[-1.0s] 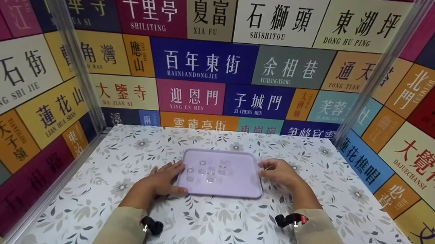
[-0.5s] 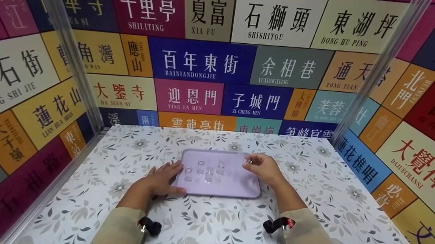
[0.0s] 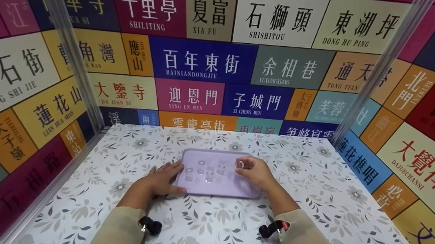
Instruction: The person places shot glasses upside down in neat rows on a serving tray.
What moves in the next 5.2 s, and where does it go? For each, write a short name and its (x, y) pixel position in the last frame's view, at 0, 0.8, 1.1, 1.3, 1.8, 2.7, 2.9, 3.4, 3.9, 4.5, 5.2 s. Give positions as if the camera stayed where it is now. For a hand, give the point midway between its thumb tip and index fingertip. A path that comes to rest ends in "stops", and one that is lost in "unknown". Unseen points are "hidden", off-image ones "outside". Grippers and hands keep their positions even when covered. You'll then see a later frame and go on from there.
clear shot glass: (241, 167) (233, 173) stops
clear shot glass: hidden hidden hidden hidden hidden (264, 165) (264, 165) (264, 164) (262, 158) (257, 155) (251, 149)
right hand: (240, 162) (236, 167) (235, 169) (235, 169) (257, 152) (265, 162) (264, 163) (266, 162) (265, 155) (260, 151) (255, 147)

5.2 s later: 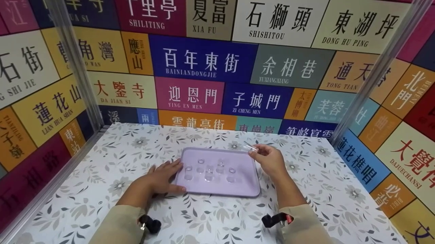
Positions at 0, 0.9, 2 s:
clear shot glass: (250, 148) (246, 157) (242, 166)
right hand: (254, 146) (248, 152) (246, 159)

